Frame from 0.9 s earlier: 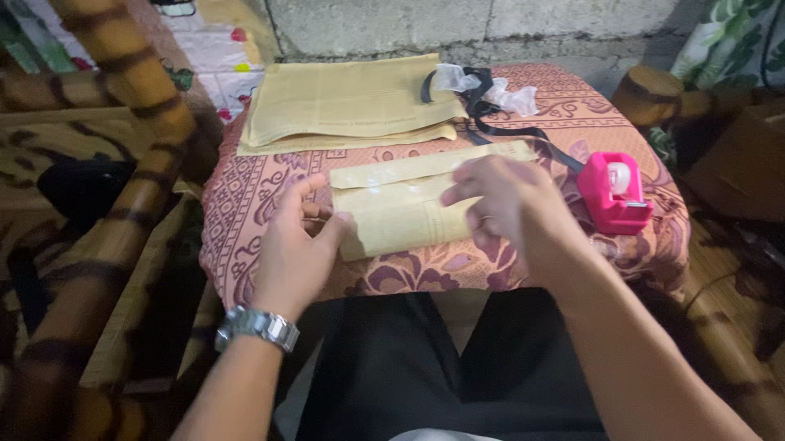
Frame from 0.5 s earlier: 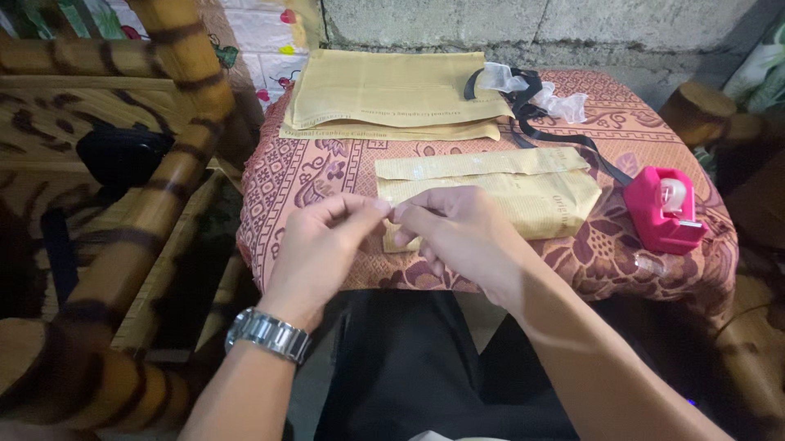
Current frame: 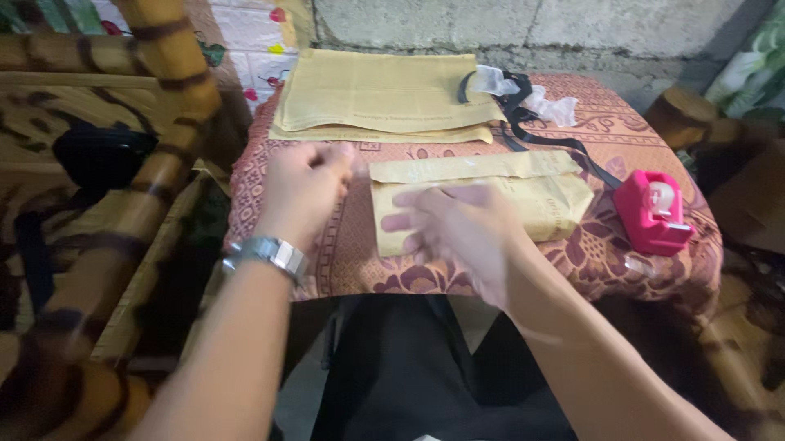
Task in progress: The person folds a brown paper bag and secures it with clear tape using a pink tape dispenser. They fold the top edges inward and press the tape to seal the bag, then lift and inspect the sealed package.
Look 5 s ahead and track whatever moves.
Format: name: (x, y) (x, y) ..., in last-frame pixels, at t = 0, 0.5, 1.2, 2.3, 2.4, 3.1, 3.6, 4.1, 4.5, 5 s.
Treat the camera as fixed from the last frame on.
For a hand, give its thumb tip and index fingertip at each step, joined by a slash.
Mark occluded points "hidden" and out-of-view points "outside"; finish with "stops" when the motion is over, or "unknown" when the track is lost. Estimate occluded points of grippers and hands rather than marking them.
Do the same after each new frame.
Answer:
brown printed paper package: (481, 196) (486, 197) (485, 202) (444, 191) (446, 192) (417, 202) (467, 181) (534, 88) (535, 111) (540, 108)
piece of clear tape: (361, 169) (391, 177) hidden hidden hidden hidden hidden hidden hidden hidden
left hand: (359, 155)/(361, 171) (371, 169)/(367, 183) (458, 166)/(431, 126) (525, 267)/(486, 200) (518, 260)/(487, 202) (446, 279)/(392, 227) (454, 195)/(394, 142) outside/(463, 26) (476, 2)/(444, 25) (496, 8)/outside
right hand: (416, 196)/(396, 203) (393, 223)/(391, 185) (579, 197)/(574, 192) (531, 253)/(506, 248) (528, 250)/(509, 251) (485, 265)/(476, 199) (525, 175)/(519, 152) (662, 7)/(595, 42) (651, 4)/(616, 42) (648, 11)/(617, 18)

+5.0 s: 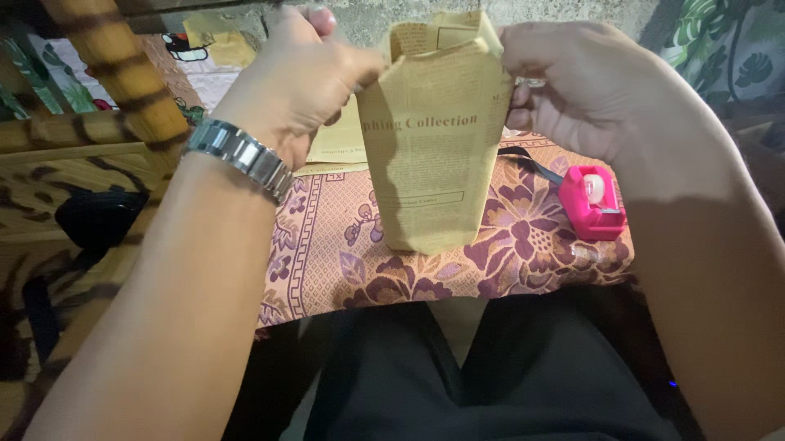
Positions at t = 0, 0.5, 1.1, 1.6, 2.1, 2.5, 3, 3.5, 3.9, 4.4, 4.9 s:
left hand: (382, 65)/(335, 22) (383, 65)/(358, 23) (383, 65)/(363, 40) (386, 67)/(377, 54) (399, 58)/(376, 29) (415, 81)/(354, 37) (404, 105)/(340, 93) (406, 78)/(348, 63) (359, 54)/(322, 49) (394, 68)/(384, 48) (384, 62)/(366, 59)
right hand: (497, 57)/(478, 63) (489, 64)/(474, 53) (484, 63)/(481, 44) (499, 70)/(490, 54) (498, 70)/(494, 44) (488, 48)/(489, 38) (476, 107)/(481, 84) (490, 84)/(489, 74) (510, 62)/(502, 45) (507, 72)/(493, 52) (492, 70)/(482, 70)

